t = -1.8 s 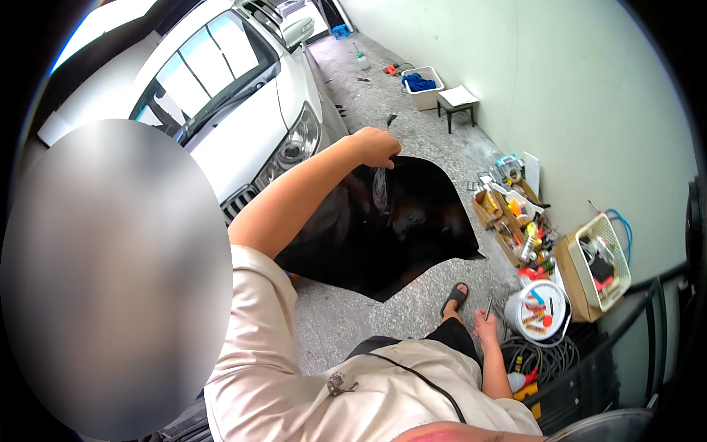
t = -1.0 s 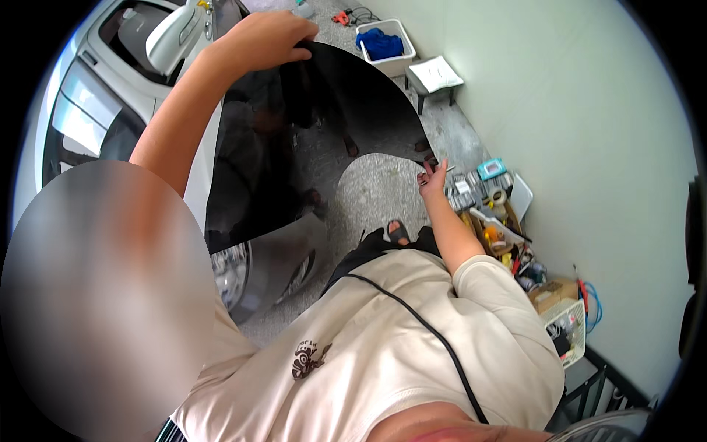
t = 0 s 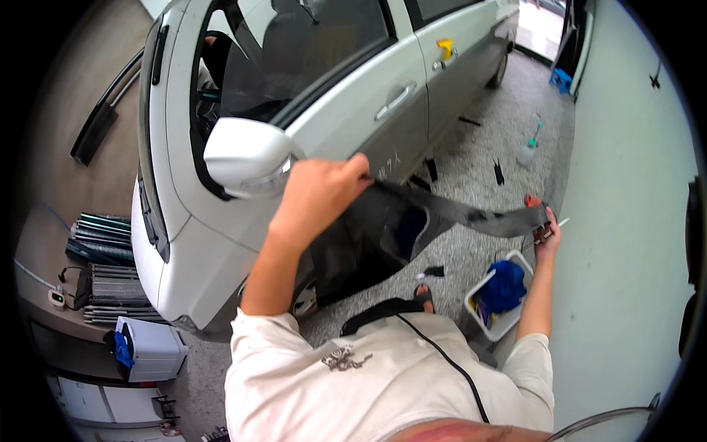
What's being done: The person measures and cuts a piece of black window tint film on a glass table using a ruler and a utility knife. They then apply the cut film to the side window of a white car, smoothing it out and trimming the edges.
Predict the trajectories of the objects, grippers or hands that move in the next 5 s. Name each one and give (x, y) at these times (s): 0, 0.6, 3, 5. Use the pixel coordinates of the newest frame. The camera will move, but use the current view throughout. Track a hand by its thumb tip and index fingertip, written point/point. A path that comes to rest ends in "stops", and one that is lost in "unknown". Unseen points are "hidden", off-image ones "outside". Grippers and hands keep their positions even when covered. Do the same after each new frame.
black window tint film: (387, 227) (416, 79) (353, 34) (324, 25)
slim silver utility knife: (556, 227) (508, 13) outside hidden
left hand: (364, 180)/(354, 172) (335, 76)/(323, 75) (295, 25)/(284, 29) (297, 34)/(279, 24)
right hand: (550, 222)/(546, 208) (494, 13)/(493, 14) outside unknown

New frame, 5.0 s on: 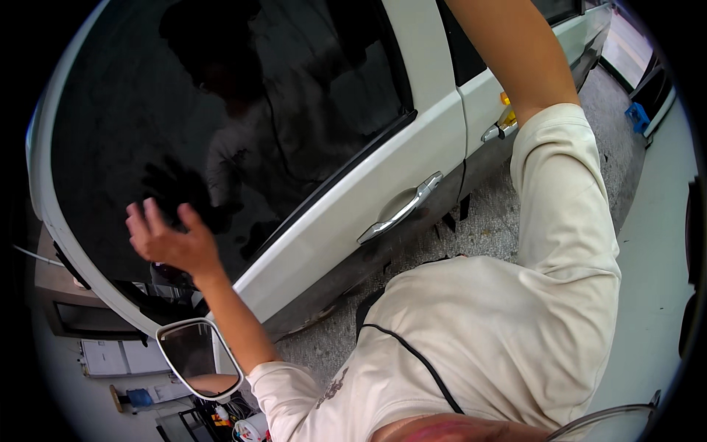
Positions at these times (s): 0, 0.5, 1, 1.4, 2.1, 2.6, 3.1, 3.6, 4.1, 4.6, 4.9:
black window tint film: (237, 127) (219, 89) (212, 89) (207, 85) (244, 111) (238, 152) (233, 145) (221, 116) (242, 80) (246, 80) (232, 111)
slim silver utility knife: hidden hidden hidden (346, 22) (350, 33) (367, 18) outside outside outside outside outside
left hand: (176, 205)/(142, 202) (247, 168)/(208, 152) (338, 87)/(333, 51) (335, 87)/(335, 60) (388, 131)/(392, 116) (386, 240)/(380, 239) (369, 378)/(368, 379) (358, 351)/(361, 350) unknown

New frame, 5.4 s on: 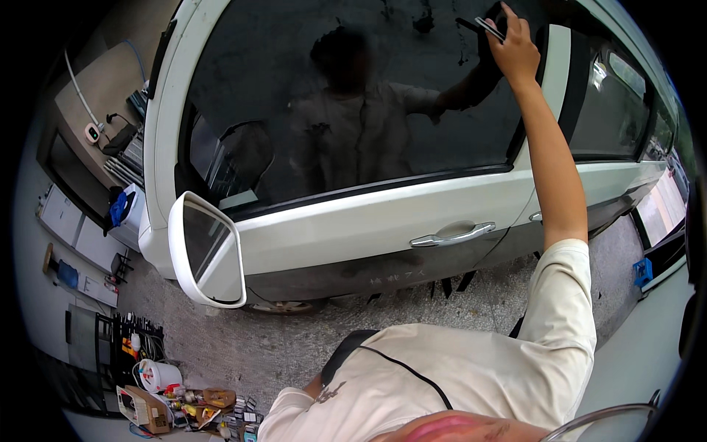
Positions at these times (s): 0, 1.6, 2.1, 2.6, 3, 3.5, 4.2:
black window tint film: (370, 94) (377, 82) (374, 75) (365, 90) (362, 86) (361, 94) (369, 89)
right hand: (496, 23)/(511, 5) (489, 23)/(496, 4) (496, 27)/(501, 7) (487, 21)/(493, 2) (492, 22)/(495, 4) (494, 25)/(499, 6) (498, 29)/(504, 14)

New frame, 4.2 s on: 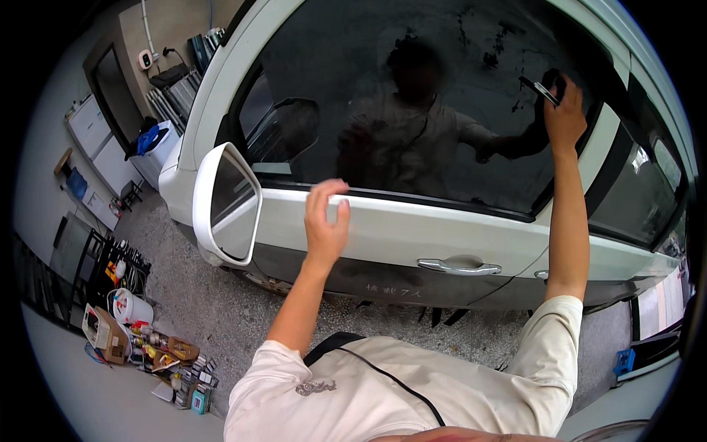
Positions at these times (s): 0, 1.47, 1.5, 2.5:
black window tint film: (420, 105) (416, 94) (405, 94) (420, 116)
slim silver utility knife: (547, 94) (551, 66) (543, 60) outside
left hand: (344, 201)/(343, 189) (401, 156)/(388, 135) (394, 151)/(381, 131) (342, 108)/(334, 100)
right hand: (553, 86)/(562, 73) (524, 54)/(522, 39) (516, 47)/(513, 32) outside

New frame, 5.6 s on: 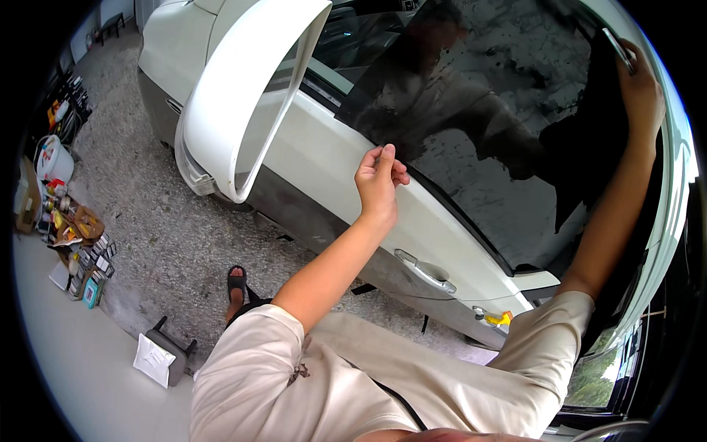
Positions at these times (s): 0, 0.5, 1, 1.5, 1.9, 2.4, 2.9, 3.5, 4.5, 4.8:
black window tint film: (497, 138) (527, 157) (498, 337) (130, 329) (32, 244) hidden hidden hidden hidden hidden
slim silver utility knife: (617, 49) (593, 90) (527, 171) (410, 276) (120, 150) (116, 44) hidden hidden hidden hidden
left hand: (388, 145)/(391, 150) (385, 171)/(386, 177) (238, 338)/(235, 339) unknown

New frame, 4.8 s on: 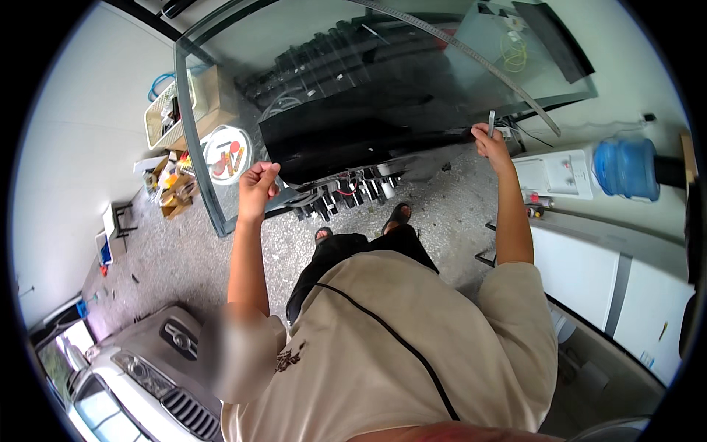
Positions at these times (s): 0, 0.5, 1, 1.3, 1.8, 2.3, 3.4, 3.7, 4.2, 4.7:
black window tint film: (370, 133) (371, 134) (363, 148) (362, 149) (365, 124) (365, 128) (365, 130) (364, 132) (369, 126) (368, 125)
slim silver utility knife: (490, 124) (457, 93) (453, 156) (450, 154) (417, 82) (356, 73) (379, 43) (481, 146) (483, 127) (407, 118)
left hand: (276, 162)/(275, 167) (296, 147)/(296, 155) (292, 155)/(293, 160) (283, 154)/(285, 159) (292, 144)/(294, 151) stops
right hand: (474, 127)/(473, 128) (447, 100)/(449, 102) (441, 159)/(443, 156) (438, 157)/(438, 154) (422, 88)/(426, 88) (370, 69)/(351, 62) (381, 52)/(383, 46) (469, 140)/(475, 143) (469, 131)/(470, 131) (412, 123)/(404, 103)

